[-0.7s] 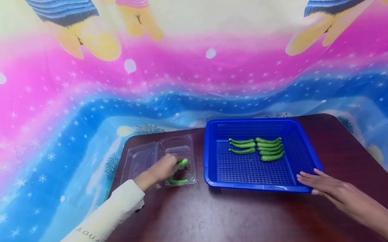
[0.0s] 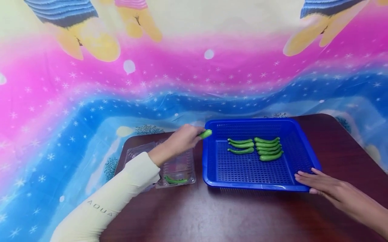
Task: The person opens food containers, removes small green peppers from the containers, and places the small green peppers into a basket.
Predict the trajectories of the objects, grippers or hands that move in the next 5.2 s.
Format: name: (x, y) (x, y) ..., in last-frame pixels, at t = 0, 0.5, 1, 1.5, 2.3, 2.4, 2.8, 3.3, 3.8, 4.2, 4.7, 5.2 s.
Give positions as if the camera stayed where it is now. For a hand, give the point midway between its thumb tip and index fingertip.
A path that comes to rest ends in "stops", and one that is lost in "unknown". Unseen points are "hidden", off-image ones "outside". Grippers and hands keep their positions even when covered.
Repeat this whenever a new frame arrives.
small green pepper: (205, 134) (233, 134) (250, 149) (252, 154) (251, 155) (251, 155) (244, 154) stops
left hand: (207, 136) (233, 136) (248, 148) (251, 153) (252, 155) (252, 154) (251, 146) (208, 141) (170, 174) (175, 178) (177, 178) (177, 175)

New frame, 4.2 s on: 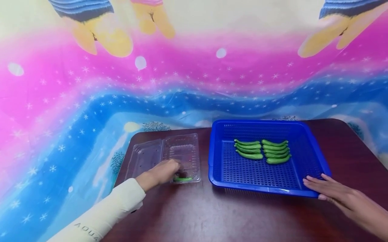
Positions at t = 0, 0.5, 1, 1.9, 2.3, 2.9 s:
small green pepper: (182, 179) (184, 176) (185, 173) (227, 145) (252, 146) hidden
left hand: (180, 176) (183, 176) (182, 173) (224, 147) (244, 145) unknown

